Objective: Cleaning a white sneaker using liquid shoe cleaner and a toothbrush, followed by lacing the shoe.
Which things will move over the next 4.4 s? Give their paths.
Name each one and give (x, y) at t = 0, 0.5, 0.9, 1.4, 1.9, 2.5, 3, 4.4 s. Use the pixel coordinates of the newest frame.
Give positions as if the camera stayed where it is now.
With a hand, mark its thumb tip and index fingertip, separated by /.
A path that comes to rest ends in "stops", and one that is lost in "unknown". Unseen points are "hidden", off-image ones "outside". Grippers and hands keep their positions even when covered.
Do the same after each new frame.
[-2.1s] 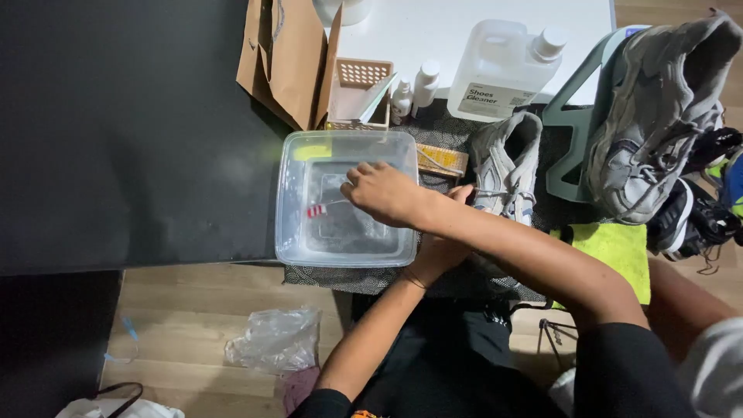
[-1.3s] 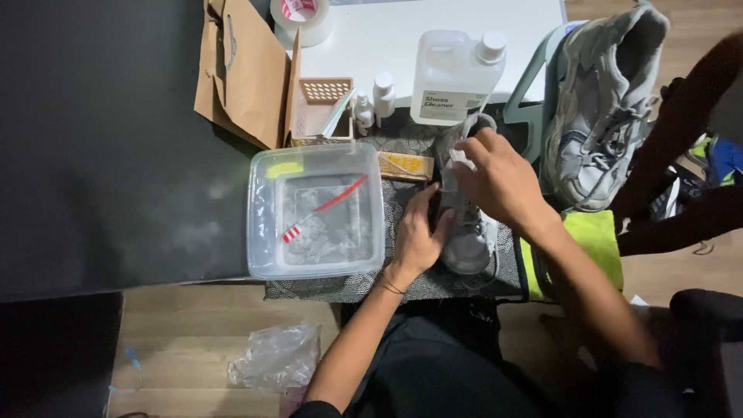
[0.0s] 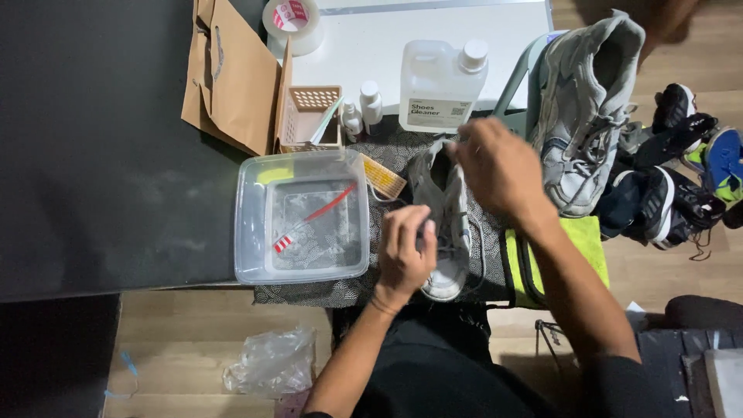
white screw cap: (474, 55) (470, 51) (470, 52) (470, 53) (473, 53) (474, 47) (509, 26) (471, 155)
left hand: (430, 221)/(431, 209) (417, 111)/(409, 87) (449, 60)/(447, 34) (435, 65)/(450, 43) (439, 66)/(450, 46) (445, 61)/(450, 43) (449, 62)/(448, 46) (452, 57)/(450, 48)
right hand: (459, 149)/(458, 137) (454, 50)/(482, 38) (456, 46)/(483, 51) (481, 57)/(457, 43) (478, 52)/(464, 36) (462, 58)/(469, 14) (511, 31)/(517, 1) (482, 54)/(488, 68)

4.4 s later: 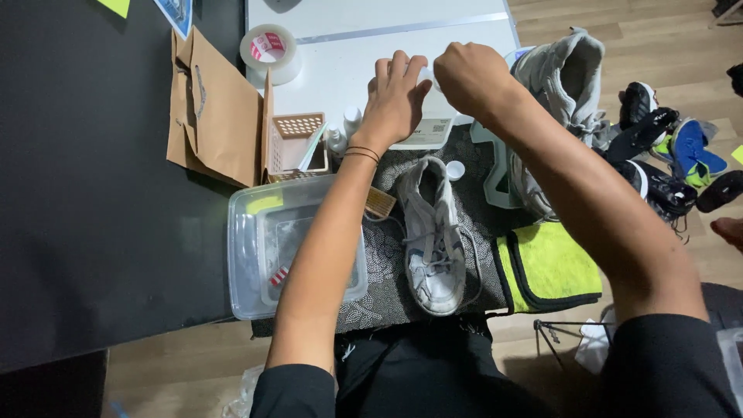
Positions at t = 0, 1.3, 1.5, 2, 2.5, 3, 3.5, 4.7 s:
translucent shoe cleaner jug: (430, 107) (427, 107) (428, 108) (430, 106) (426, 106) (427, 105) (421, 107) (308, 169)
white screw cap: (455, 170) (455, 170) (455, 170) (455, 170) (455, 170) (459, 162) (463, 155) (444, 171)
left hand: (428, 80)/(424, 71) (426, 83)/(425, 71) (427, 83)/(425, 71) (421, 85)/(425, 69) (426, 84)/(424, 69) (406, 92)/(425, 59) (417, 82)/(411, 73) (300, 142)/(262, 111)
right hand: (455, 74)/(462, 86) (431, 78)/(463, 82) (448, 65)/(463, 82) (444, 75)/(454, 68) (466, 145)/(474, 141) (460, 168)/(446, 152) (465, 168)/(467, 143) (434, 188)/(442, 162)

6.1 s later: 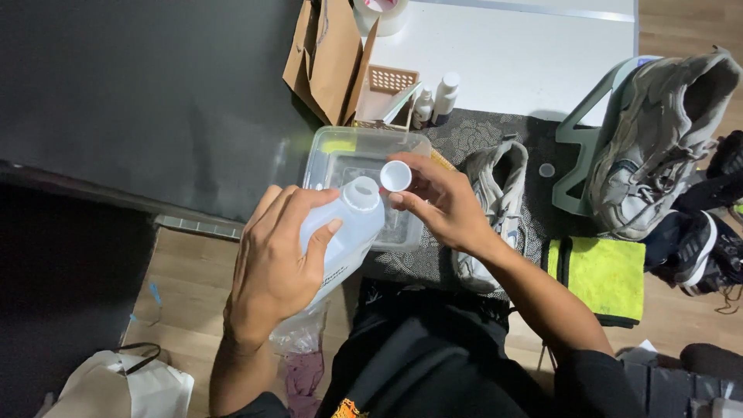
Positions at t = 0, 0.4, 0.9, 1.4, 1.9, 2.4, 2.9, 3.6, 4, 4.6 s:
translucent shoe cleaner jug: (337, 238) (339, 238) (345, 237) (348, 238) (347, 237) (347, 239) (345, 239) (306, 233) (304, 228) (306, 210)
white screw cap: (396, 176) (387, 183) (388, 184) (386, 186) (385, 187) (383, 188) (382, 188) hidden hidden (387, 170)
left hand: (338, 217)/(338, 199) (341, 210)/(342, 193) (346, 207)/(352, 189) (348, 207)/(358, 194) (350, 205)/(358, 192) (349, 206)/(356, 191) (346, 207)/(352, 191) (294, 222)/(295, 203) (295, 213)/(293, 196) (296, 205)/(294, 181)
right hand: (394, 192)/(388, 153) (383, 202)/(378, 162) (382, 203)/(380, 165) (382, 204)/(378, 170) (381, 204)/(378, 170) (379, 204)/(377, 170) (378, 204)/(375, 170) (379, 175)/(368, 148) (394, 175)/(383, 166) (382, 186)/(379, 150)

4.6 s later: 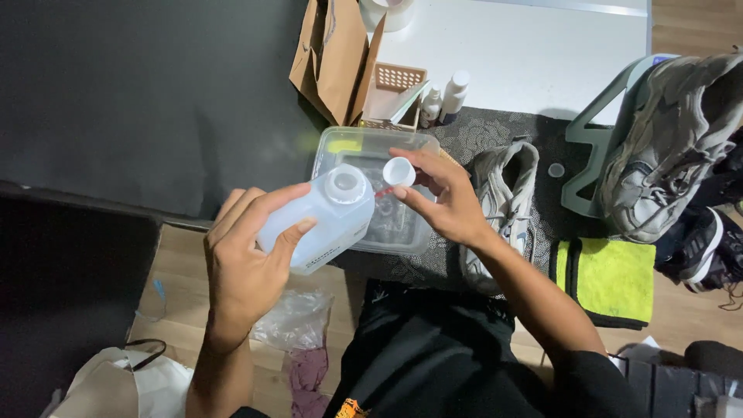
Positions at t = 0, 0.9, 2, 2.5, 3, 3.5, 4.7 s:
translucent shoe cleaner jug: (322, 218) (342, 234) (342, 246) (340, 244) (341, 243) (340, 243) (327, 232)
white screw cap: (399, 173) (388, 164) (385, 169) stops
left hand: (311, 213)/(309, 189) (340, 218)/(318, 204) (361, 192)/(351, 172) (358, 187)/(352, 168) (359, 188)/(354, 171) (358, 189)/(353, 170) (312, 220)/(290, 203)
right hand: (395, 190)/(392, 153) (410, 167)/(384, 150) (399, 170)/(373, 157) (400, 170)/(377, 163) (398, 173)/(375, 165) (398, 174)/(373, 164) (403, 171)/(386, 169)

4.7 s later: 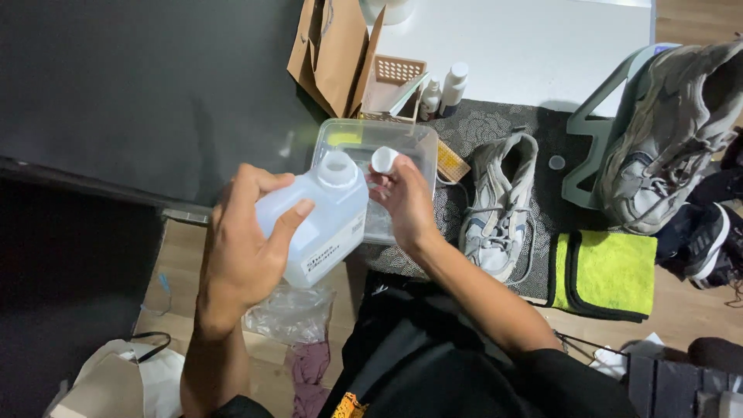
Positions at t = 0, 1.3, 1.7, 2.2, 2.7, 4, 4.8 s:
translucent shoe cleaner jug: (318, 218) (317, 203) (320, 202) (332, 185) (405, 168) (491, 187) (520, 190)
white screw cap: (385, 160) (341, 147) (338, 155) (443, 115) (562, 196) (560, 227) (560, 227)
small translucent bottle plug: (556, 163) (556, 163) (556, 163) (556, 163) (556, 163) hidden (614, 159)
left hand: (304, 206)/(282, 189) (306, 188)/(288, 174) (309, 185)/(295, 163) (320, 181)/(293, 152) (393, 165)/(368, 132) (479, 191)/(468, 155) (509, 199)/(499, 156)
right hand: (399, 162)/(382, 160) (349, 163)/(323, 134) (352, 163)/(331, 139) (446, 111)/(425, 105) (545, 212)/(554, 176) (552, 177)/(548, 159) (598, 177)/(609, 138)

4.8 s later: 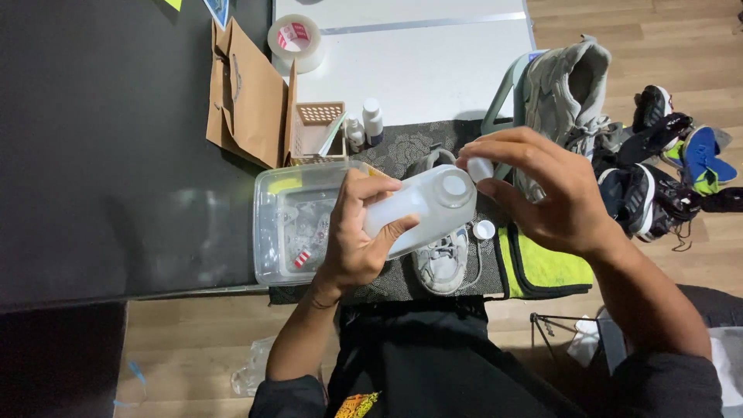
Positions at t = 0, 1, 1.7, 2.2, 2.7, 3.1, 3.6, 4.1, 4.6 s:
translucent shoe cleaner jug: (420, 209) (407, 249) (406, 270) (416, 220) (421, 215) (424, 223) (442, 214) (452, 210) (413, 200)
small translucent bottle plug: (479, 170) (525, 299) (502, 331) (468, 205) (468, 191) (472, 199) (486, 189) (496, 184) (452, 171)
left hand: (414, 218)/(395, 183) (397, 284)/(336, 264) (377, 307)/(367, 282) (426, 249)/(384, 196) (430, 226)/(380, 178) (432, 230)/(374, 183) (449, 227)/(397, 173) (456, 226)/(397, 178) (409, 207)/(349, 162)
right hand: (478, 185)/(472, 153) (540, 324)/(536, 298) (528, 358)/(506, 327) (470, 225)/(477, 202) (474, 222)/(469, 178) (466, 233)/(465, 185) (506, 194)/(439, 184) (503, 172)/(447, 178) (486, 234)/(485, 206)

